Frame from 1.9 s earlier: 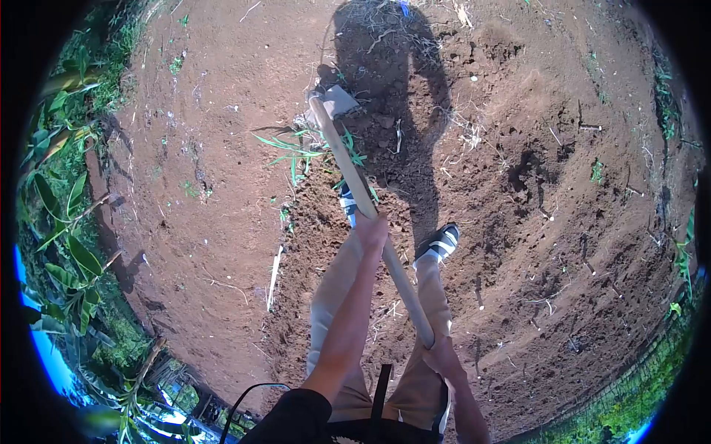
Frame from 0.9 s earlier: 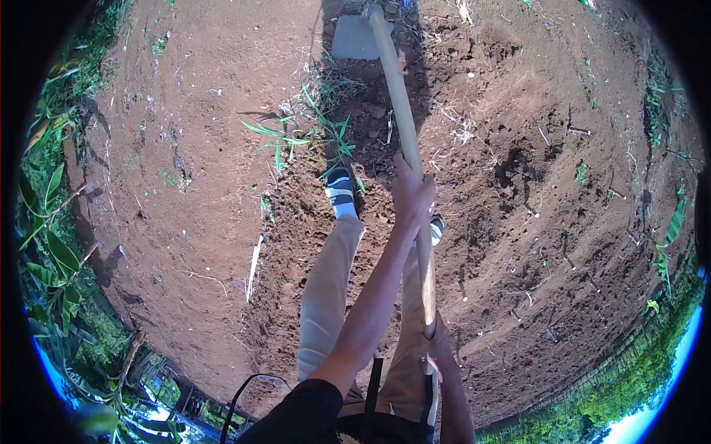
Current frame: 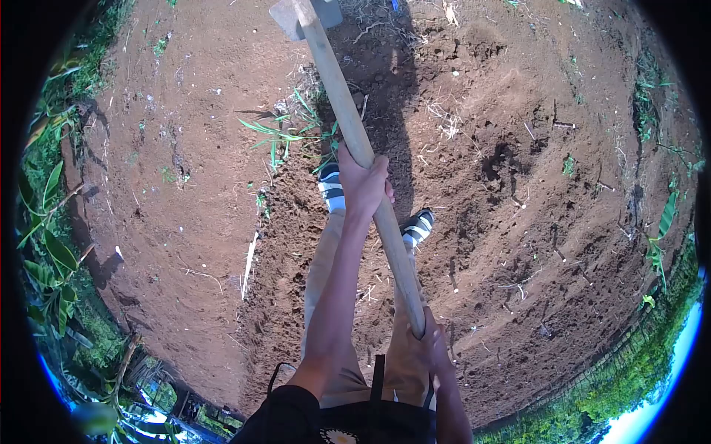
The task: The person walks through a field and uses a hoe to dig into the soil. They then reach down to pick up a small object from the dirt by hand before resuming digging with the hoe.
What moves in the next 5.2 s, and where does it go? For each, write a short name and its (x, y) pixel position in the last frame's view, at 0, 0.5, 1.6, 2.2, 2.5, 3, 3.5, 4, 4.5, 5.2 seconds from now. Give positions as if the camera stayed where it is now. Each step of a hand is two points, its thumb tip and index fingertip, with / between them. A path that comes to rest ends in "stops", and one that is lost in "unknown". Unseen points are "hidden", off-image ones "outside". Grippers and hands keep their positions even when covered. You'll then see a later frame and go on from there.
hoe with long wooden handle: (352, 129) (367, 217) (277, 224) (341, 264) (375, 278) (346, 212) (337, 240) (364, 277) (379, 267) (334, 227)
left hand: (383, 160)/(362, 148) (391, 229)/(384, 230) (301, 228)/(295, 229) (365, 267)/(362, 272) (403, 298)/(396, 297) (376, 242)/(362, 239) (349, 231)/(332, 226) (386, 285)/(372, 283) (411, 321)/(395, 313) (344, 229)/(329, 224)
right hand: (408, 331)/(419, 314) (448, 350)/(453, 336) (353, 353)/(362, 337) (416, 382)/(422, 372) (442, 390)/(449, 383) (406, 337)/(408, 325) (384, 349)/(393, 334) (425, 386)/(434, 377) (428, 385)/(433, 383) (371, 350)/(377, 336)

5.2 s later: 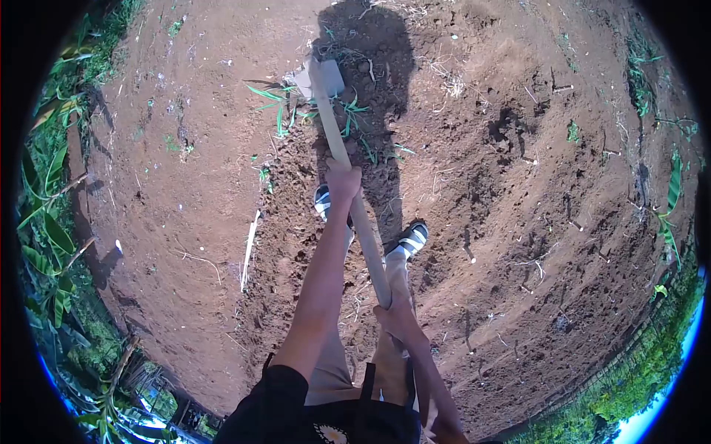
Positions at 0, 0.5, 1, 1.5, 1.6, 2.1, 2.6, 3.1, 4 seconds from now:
hoe with long wooden handle: (340, 155) (342, 222) (255, 237) (324, 222) (325, 205) (241, 150) (324, 44) (381, 121) (376, 60)
left hand: (351, 166)/(335, 163) (360, 232)/(345, 229) (281, 238)/(257, 239) (354, 240)/(336, 237) (355, 226)/(338, 223) (275, 172)/(257, 171) (339, 60)/(317, 51) (397, 145)/(383, 136) (401, 103)/(384, 82)
right hand: (383, 307)/(391, 289) (393, 359)/(402, 343) (361, 353)/(363, 336) (412, 355)/(417, 341) (408, 336)/(414, 322) (333, 283)/(337, 261) (360, 240)/(376, 221) (379, 273)/(388, 265) (385, 268)/(397, 255)

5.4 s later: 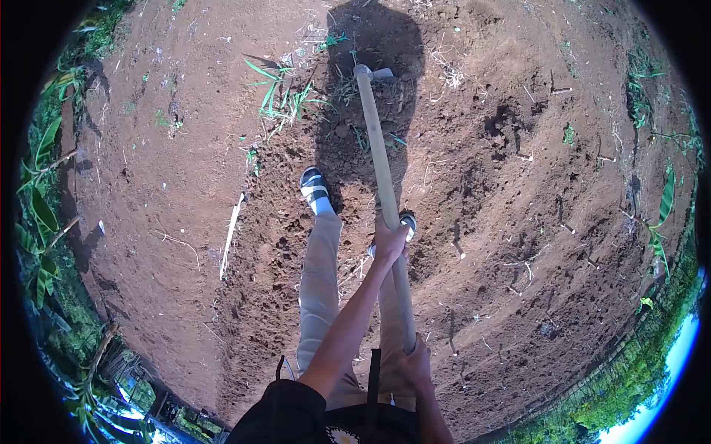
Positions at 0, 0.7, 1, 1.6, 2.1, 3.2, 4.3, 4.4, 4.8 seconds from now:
hoe with long wooden handle: (386, 186) (330, 151) (266, 117) (264, 139) (333, 140) (328, 147) (366, 96) (357, 64) (337, 108)
left hand: (407, 219)/(400, 219) (361, 197)/(349, 190) (304, 169)/(288, 164) (294, 187)/(288, 185) (360, 175)/(352, 173) (346, 163)/(334, 163) (386, 126)/(367, 116) (374, 95)/(353, 86) (357, 136)/(342, 132)
right hand: (403, 344)/(417, 329) (371, 336)/(385, 318) (335, 319)/(342, 296) (331, 320)/(339, 304) (377, 323)/(388, 303) (387, 283)/(394, 262) (388, 283)/(396, 274) (366, 224)/(378, 209) (363, 253)/(376, 235)

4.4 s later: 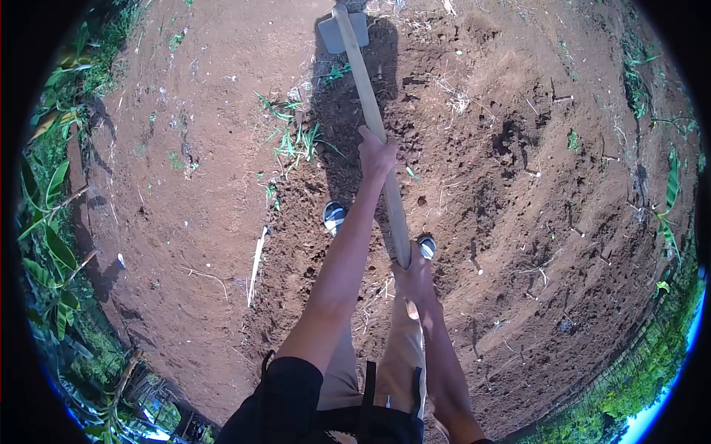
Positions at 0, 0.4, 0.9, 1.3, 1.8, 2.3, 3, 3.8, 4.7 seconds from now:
hoe with long wooden handle: (372, 115) (357, 158) (383, 218) (374, 236) (330, 234) (368, 306) (331, 290) (324, 264) (366, 274)
left hand: (390, 143)/(369, 135) (378, 183)/(364, 179) (406, 232)/(395, 229) (402, 275)/(388, 264) (344, 235)/(329, 232) (393, 308)/(382, 306) (375, 316)/(360, 313) (352, 273)/(342, 274) (395, 300)/(381, 296)
right hand: (395, 267)/(404, 252) (393, 290)/(404, 273) (437, 376)/(448, 361) (420, 387)/(427, 382) (374, 343)/(381, 327) (448, 387)/(451, 376) (427, 386)/(430, 377) (406, 349)/(410, 336) (430, 377)/(435, 369)

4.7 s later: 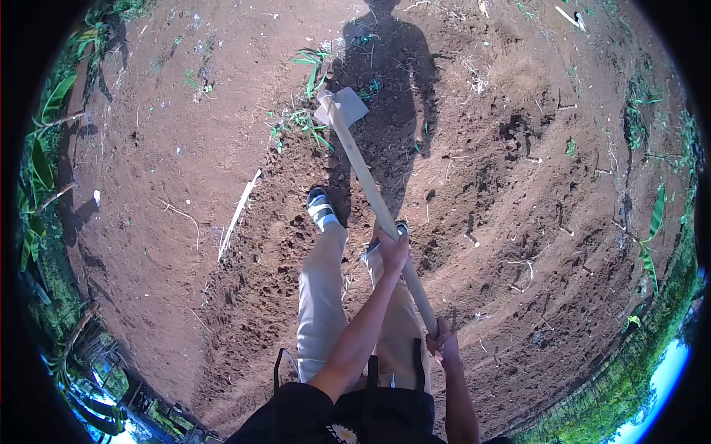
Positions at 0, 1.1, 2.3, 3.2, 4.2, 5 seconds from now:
hoe with long wooden handle: (377, 202) (284, 73) (450, 98) (452, 109) (439, 94) (363, 87)
left hand: (405, 234)/(389, 230) (306, 89)/(291, 90) (369, 92)/(371, 76) (375, 75)/(376, 73) (231, 148)/(231, 149) (383, 112)/(369, 112)
right hand: (429, 336)/(435, 328) (336, 196)/(347, 180) (460, 205)/(459, 203) (453, 228)/(453, 225) (432, 183)/(436, 180) (354, 216)/(373, 207)

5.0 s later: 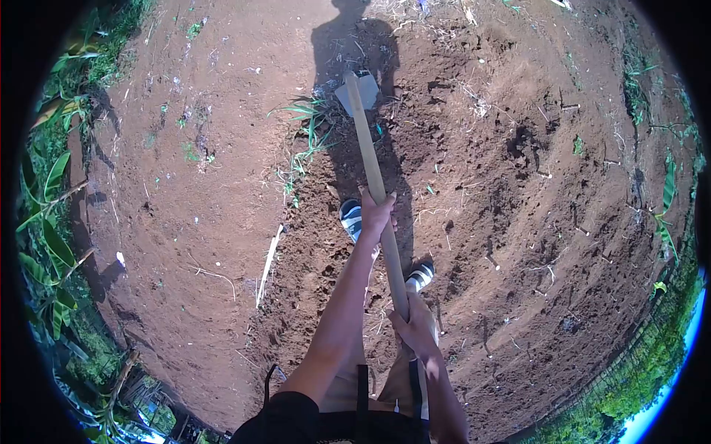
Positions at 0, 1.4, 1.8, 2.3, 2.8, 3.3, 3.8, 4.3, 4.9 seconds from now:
hoe with long wooden handle: (373, 175) (391, 287) (341, 241) (362, 288) (399, 323) (389, 310) (367, 272) (391, 311) (397, 313)
left hand: (396, 193)/(382, 191) (417, 307)/(402, 300) (353, 236)/(337, 234) (370, 280)/(357, 278) (415, 326)/(399, 322) (416, 336)/(399, 329) (387, 282)/(367, 277) (398, 296)/(378, 291) (412, 327)/(395, 320)
right hand: (389, 315)/(402, 298) (454, 396)/(459, 393) (398, 353)/(406, 341) (421, 381)/(427, 371) (454, 404)/(459, 399) (439, 396)/(443, 394) (401, 347)/(410, 335) (445, 398)/(451, 392) (442, 406)/(446, 402)

